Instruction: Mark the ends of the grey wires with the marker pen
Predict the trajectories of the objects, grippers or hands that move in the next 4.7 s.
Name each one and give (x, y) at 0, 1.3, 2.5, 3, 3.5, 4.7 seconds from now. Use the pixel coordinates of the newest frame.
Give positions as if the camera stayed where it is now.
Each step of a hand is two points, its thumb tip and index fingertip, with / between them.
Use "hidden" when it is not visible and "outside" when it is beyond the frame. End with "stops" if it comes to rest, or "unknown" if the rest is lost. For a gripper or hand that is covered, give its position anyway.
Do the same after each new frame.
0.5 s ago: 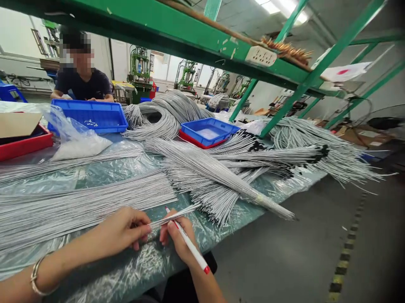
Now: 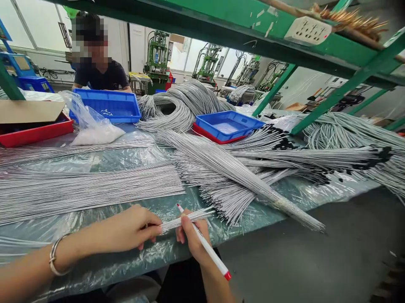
white marker pen with red ends: (204, 242) hidden hidden hidden (215, 225) (196, 218)
small bunch of grey wires: (104, 237) (98, 248) hidden hidden (92, 252) (108, 209)
left hand: (167, 231)/(153, 246) (169, 230)/(161, 236) unknown

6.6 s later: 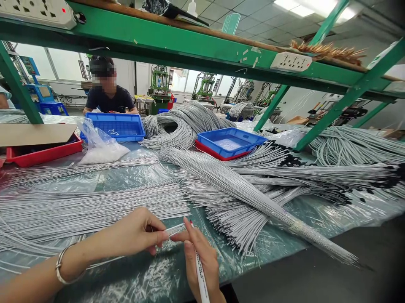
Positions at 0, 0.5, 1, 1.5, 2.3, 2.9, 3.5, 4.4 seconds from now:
white marker pen with red ends: (201, 274) (213, 278) (211, 283) (210, 288) (201, 293) (229, 295) (223, 298) (223, 298)
small bunch of grey wires: (85, 252) (81, 249) (84, 251) (83, 250) (85, 258) (98, 256) (93, 254) (93, 252)
left hand: (174, 239)/(153, 248) (171, 252)/(151, 264) (177, 251)/(165, 267) (175, 259)/(157, 269) (176, 243)/(170, 262) (184, 257)/(166, 272) (179, 268)/(164, 277) (179, 265)/(163, 279)
right hand: (184, 241)/(185, 218) (178, 242)/(185, 268) (176, 243)/(185, 271) (178, 255)/(182, 267) (184, 250)/(183, 227) (205, 251)/(195, 225) (193, 259)/(193, 281) (192, 259)/(195, 280)

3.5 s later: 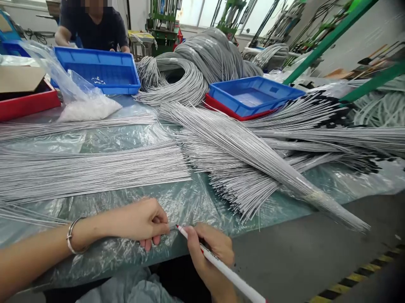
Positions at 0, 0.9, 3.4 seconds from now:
small bunch of grey wires: (70, 225) (70, 223) (83, 225)
left hand: (173, 233)/(157, 241) (173, 230)/(156, 243) (150, 253)/(160, 220)

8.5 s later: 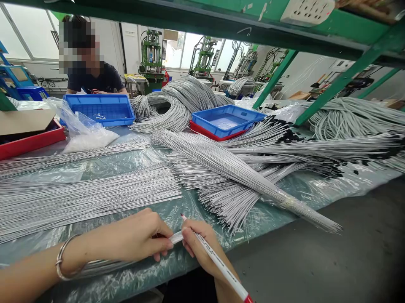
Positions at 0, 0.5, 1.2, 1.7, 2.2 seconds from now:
white marker pen with red ends: (217, 260) (210, 267) (238, 271) (220, 270) (216, 270)
small bunch of grey wires: (89, 269) (98, 258) (95, 258) (101, 253) (102, 252)
left hand: (175, 245)/(159, 258) (184, 231)/(174, 248) (182, 242)/(166, 253) (179, 242)/(168, 256) (180, 241)/(170, 255)
right hand: (182, 227)/(188, 249) (191, 231)/(187, 211) (225, 240)/(205, 226) (190, 235)/(189, 248) (189, 235)/(188, 249)

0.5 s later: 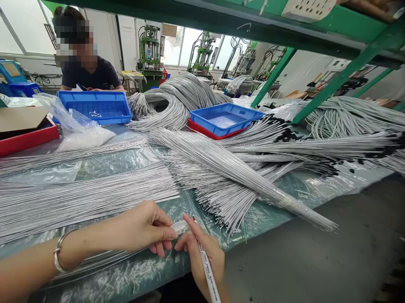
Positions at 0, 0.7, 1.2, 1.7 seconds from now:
white marker pen with red ends: (208, 271) (236, 275) (217, 273) (214, 273)
small bunch of grey wires: (89, 265) (87, 264) (94, 257) (95, 257)
left hand: (180, 233)/(171, 252) (179, 244)/(162, 256) (176, 244)/(164, 258) (177, 243)/(167, 258)
right hand: (188, 233)/(184, 212) (223, 242)/(202, 228) (187, 236)/(186, 250) (186, 236)/(185, 251)

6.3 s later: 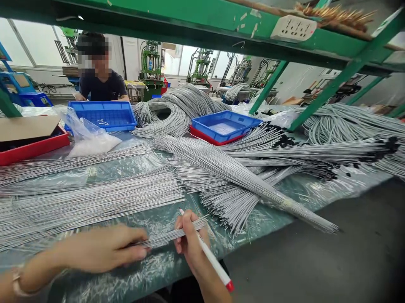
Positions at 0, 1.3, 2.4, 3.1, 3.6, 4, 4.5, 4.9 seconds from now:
white marker pen with red ends: (207, 251) (224, 285) (219, 292) (212, 287) (202, 257) (211, 266) (225, 280) (221, 292)
small bunch of grey wires: (104, 255) (105, 252) (87, 254) (88, 253) (86, 252) (69, 267) (88, 255) (92, 251)
right hand: (184, 214)/(180, 229) (187, 249)/(193, 278) (184, 251)/(183, 261) (184, 242)/(178, 229) (181, 240)/(187, 262) unknown

